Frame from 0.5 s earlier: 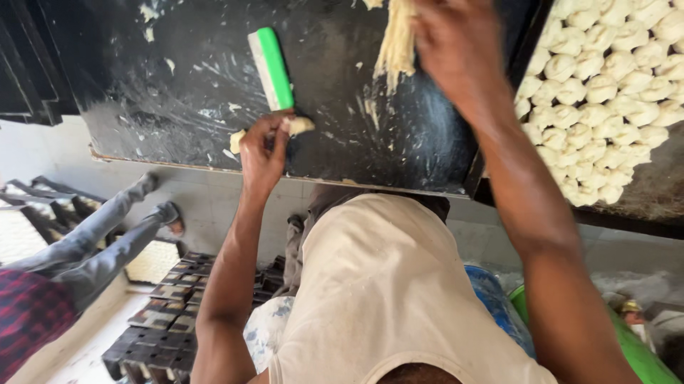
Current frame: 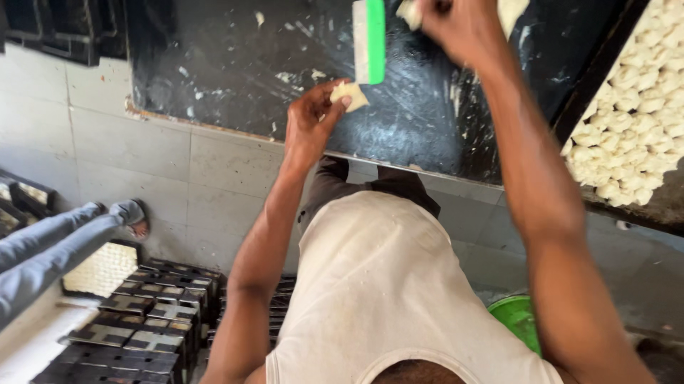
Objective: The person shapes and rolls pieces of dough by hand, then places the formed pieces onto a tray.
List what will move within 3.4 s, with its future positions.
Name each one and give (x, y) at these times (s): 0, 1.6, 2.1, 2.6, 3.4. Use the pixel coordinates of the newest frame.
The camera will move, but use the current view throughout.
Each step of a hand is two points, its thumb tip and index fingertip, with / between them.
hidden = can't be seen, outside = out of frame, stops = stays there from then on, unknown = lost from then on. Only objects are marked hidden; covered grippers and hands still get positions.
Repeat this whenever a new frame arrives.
small dough piece: (348, 96) (498, 120) hidden hidden hidden
small dough piece: (336, 104) (336, 104) (336, 104) (332, 96) (382, 125)
small dough piece: (409, 13) (436, 47) stops
left hand: (347, 101)/(345, 83) (491, 122)/(499, 116) (564, 57)/(591, 41) (336, 102)/(327, 84) (383, 133)/(390, 114)
right hand: (416, 13)/(416, 4) (498, 150)/(510, 129) unknown

